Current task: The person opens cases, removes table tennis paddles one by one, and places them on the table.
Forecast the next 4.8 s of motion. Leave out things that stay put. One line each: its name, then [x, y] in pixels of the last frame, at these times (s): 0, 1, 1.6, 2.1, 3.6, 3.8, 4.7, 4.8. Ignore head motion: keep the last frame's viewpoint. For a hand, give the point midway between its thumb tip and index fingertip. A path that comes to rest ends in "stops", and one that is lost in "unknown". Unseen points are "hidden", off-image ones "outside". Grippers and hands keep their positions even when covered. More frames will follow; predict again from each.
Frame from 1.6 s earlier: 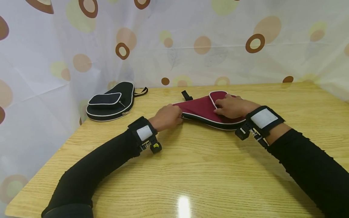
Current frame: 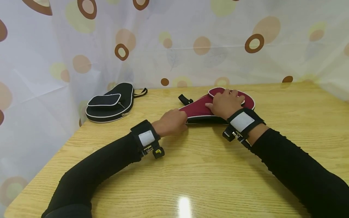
right hand: [216, 104] [204, 106] [205, 107] [205, 109] [202, 105] [202, 105] [206, 107] [205, 106]

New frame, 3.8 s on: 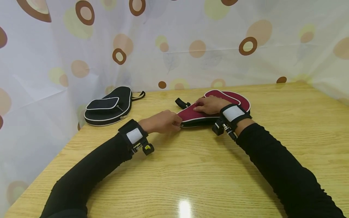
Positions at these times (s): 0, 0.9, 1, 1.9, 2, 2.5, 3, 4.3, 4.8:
left hand: [181, 128] [179, 128] [179, 128] [182, 130] [182, 130] [184, 130] [187, 132] [197, 133] [199, 134]
right hand: [198, 107] [202, 109] [201, 108] [201, 108] [201, 108] [205, 112] [206, 110] [210, 110] [215, 106]

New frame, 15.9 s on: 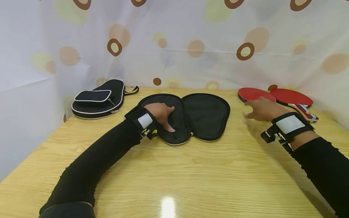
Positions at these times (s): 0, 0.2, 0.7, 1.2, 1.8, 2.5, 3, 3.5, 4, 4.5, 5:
maroon paddle case with white piping: [186, 117] [186, 117] [185, 117] [186, 116] [193, 112] [205, 107] [205, 112] [203, 114] [204, 113] stops

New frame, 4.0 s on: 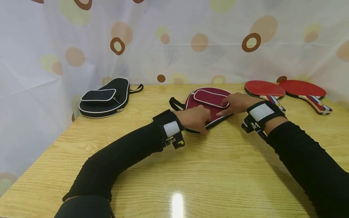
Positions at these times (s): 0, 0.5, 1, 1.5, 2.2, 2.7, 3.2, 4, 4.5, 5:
left hand: [208, 129] [195, 123] [192, 118] [187, 117] [185, 113] [186, 113] [186, 112] [184, 112] [203, 122] [202, 124]
right hand: [222, 111] [224, 116] [228, 115] [228, 117] [224, 118] [225, 111] [225, 116] [223, 119] [219, 121] [217, 121]

